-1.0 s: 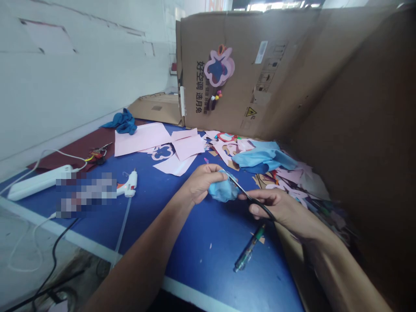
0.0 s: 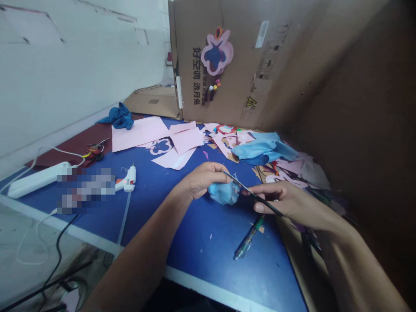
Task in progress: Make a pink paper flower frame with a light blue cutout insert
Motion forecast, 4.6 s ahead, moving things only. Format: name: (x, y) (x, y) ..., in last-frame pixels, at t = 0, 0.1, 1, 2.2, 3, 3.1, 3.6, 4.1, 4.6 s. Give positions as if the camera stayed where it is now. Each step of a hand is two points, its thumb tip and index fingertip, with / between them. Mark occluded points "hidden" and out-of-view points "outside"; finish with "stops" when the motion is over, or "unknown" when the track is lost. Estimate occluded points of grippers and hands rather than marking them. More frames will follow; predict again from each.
light blue fabric flower cutout: (224, 192) (224, 191) (222, 190) (221, 199) (216, 170) (216, 169) (217, 165) (223, 169) (232, 175)
small black scissors: (251, 192) (251, 192) (254, 186) (255, 199) (248, 181) (247, 183) (242, 186) hidden hidden
left hand: (232, 181)/(229, 180) (232, 182)/(229, 179) (231, 179)/(225, 177) (235, 193)/(229, 188) (214, 160)/(215, 156) (214, 159)/(214, 155) (216, 157)/(214, 152) (222, 161)/(221, 156) (225, 174)/(225, 163)
right hand: (250, 207)/(240, 196) (250, 207)/(240, 196) (247, 195)/(240, 186) (252, 212)/(238, 199) (245, 189)/(250, 181) (245, 190)/(249, 182) (243, 193)/(247, 188) (228, 180)/(235, 167) (234, 179)/(240, 181)

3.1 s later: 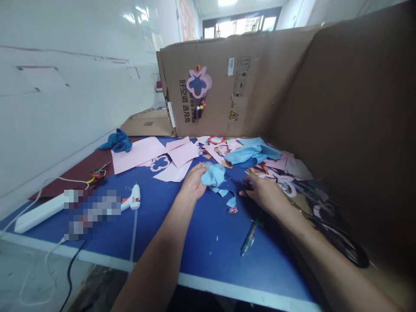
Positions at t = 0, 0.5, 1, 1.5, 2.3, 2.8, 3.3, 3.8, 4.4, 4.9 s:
light blue fabric flower cutout: (213, 176) (213, 172) (219, 175) (228, 180) (234, 184) (231, 189) (228, 182) (228, 189) (230, 187) (232, 190)
left hand: (210, 168)/(210, 164) (211, 165)/(209, 161) (217, 168)/(216, 164) (222, 180)/(220, 170) (235, 183)/(228, 178) (236, 183)/(231, 179) (231, 179)/(227, 174) (235, 178)/(231, 178) (233, 179)/(228, 180) (236, 181)/(230, 180)
right hand: (242, 192)/(245, 185) (241, 195)/(244, 190) (225, 184)/(229, 172) (229, 182)/(236, 184) (235, 179)/(239, 181) (235, 180)/(237, 181) (234, 180)/(238, 181) (233, 179)/(237, 182) (235, 178)/(240, 182) (231, 182)/(238, 184)

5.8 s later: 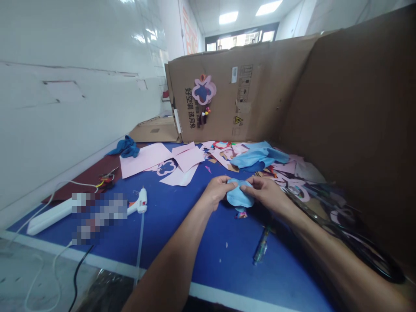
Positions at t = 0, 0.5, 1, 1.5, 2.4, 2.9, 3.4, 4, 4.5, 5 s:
light blue fabric flower cutout: (239, 194) (240, 184) (238, 184) (209, 167) (220, 175) (219, 176) (220, 177) (217, 175) (222, 179) hidden
solid pink paper flower: hidden hidden hidden hidden hidden hidden hidden (210, 140) (225, 165) (223, 169)
light blue fabric scraps: (240, 210) (240, 210) (240, 210) (240, 210) (276, 159) hidden hidden hidden hidden hidden
left hand: (242, 184)/(236, 185) (241, 186)/(238, 187) (241, 182)/(236, 183) (209, 164)/(204, 165) (215, 172)/(212, 173) (215, 176)/(214, 174) (217, 176)/(215, 176) (217, 174)/(215, 174) (222, 173)/(221, 172) (218, 169)/(220, 163)
right hand: (237, 188)/(245, 190) (242, 181)/(248, 183) (240, 181)/(245, 183) (240, 194)/(241, 188) (274, 164)/(276, 152) (189, 153)/(186, 155) (190, 155)/(188, 155) (216, 140)/(218, 132) (237, 166)/(232, 166) (231, 184)/(222, 184)

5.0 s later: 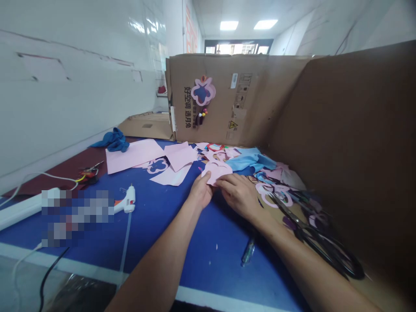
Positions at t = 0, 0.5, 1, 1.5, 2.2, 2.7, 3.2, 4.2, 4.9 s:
light blue fabric flower cutout: hidden hidden hidden hidden (230, 188) (233, 185) (234, 181) (237, 171) (228, 178)
solid pink paper flower: (217, 172) (220, 175) (229, 183) (227, 178) (221, 176) (227, 172) (226, 172) (220, 177) (224, 177)
pink paper flower outline frame: (216, 171) (222, 174) (233, 181) (228, 177) (212, 167) (199, 183) stops
left hand: (212, 171)/(215, 165) (215, 171)/(218, 168) (224, 176)/(224, 175) (216, 171)/(217, 172) (202, 170)/(206, 168) (190, 170)/(185, 164) (216, 167)/(215, 167) (213, 175)/(212, 171) (223, 175)/(219, 171)
right hand: (225, 187)/(215, 186) (234, 170)/(232, 171) (234, 172)/(237, 175) (236, 171)/(237, 173) (231, 176)/(236, 180) (237, 174)/(242, 176) (237, 173)/(242, 176) (245, 167)/(246, 167) (234, 173)/(239, 176)

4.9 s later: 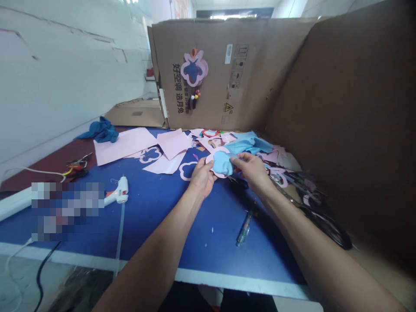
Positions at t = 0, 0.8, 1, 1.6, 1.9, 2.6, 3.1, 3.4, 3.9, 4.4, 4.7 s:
light blue fabric flower cutout: (222, 163) (233, 156) (242, 148) (243, 157) (220, 180) (229, 173) (233, 174) (237, 167) (231, 167) (224, 166) (225, 166)
solid pink paper flower: (218, 162) (213, 159) (212, 159) (210, 158) (209, 155) (219, 159) (216, 168) (213, 161) (216, 161) (222, 161) (224, 165)
left hand: (217, 161)/(213, 157) (209, 158)/(206, 152) (206, 158)/(203, 151) (205, 158)/(200, 151) (205, 158)/(199, 149) (217, 167)/(211, 159) (217, 162)/(216, 160) (208, 156)/(209, 152) (209, 155)/(213, 150) (216, 157)/(221, 155) (217, 154)/(223, 154)
right hand: (228, 158)/(234, 160) (241, 153)/(244, 154) (252, 151)/(253, 151) (248, 152)/(252, 152) (223, 173)/(225, 171) (230, 163)/(232, 164) (233, 166)/(233, 166) (239, 157)/(242, 158) (234, 158)/(239, 159) (227, 155)/(230, 158) (229, 155)/(231, 157)

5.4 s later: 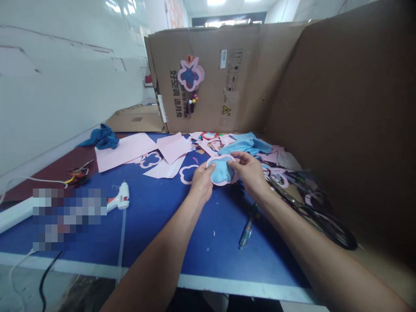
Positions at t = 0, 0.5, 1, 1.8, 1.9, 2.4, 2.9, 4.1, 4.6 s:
light blue fabric flower cutout: (222, 171) (220, 170) (217, 165) (216, 163) (216, 163) (219, 165) (226, 162) (228, 174) (225, 171)
left hand: (220, 161)/(219, 161) (219, 162)/(217, 161) (215, 160)/(214, 160) (217, 160)/(213, 158) (217, 161)/(213, 158) (221, 163)/(216, 159) (216, 157)/(217, 158) (221, 160)/(223, 158) (228, 165)/(226, 160)
right hand: (226, 160)/(231, 155) (222, 164)/(227, 156) (221, 169)/(223, 160) (220, 171)/(222, 160) (219, 171)/(222, 160) (225, 161)/(231, 155) (232, 155)/(237, 157) (228, 163)/(233, 164) (227, 159)/(231, 162)

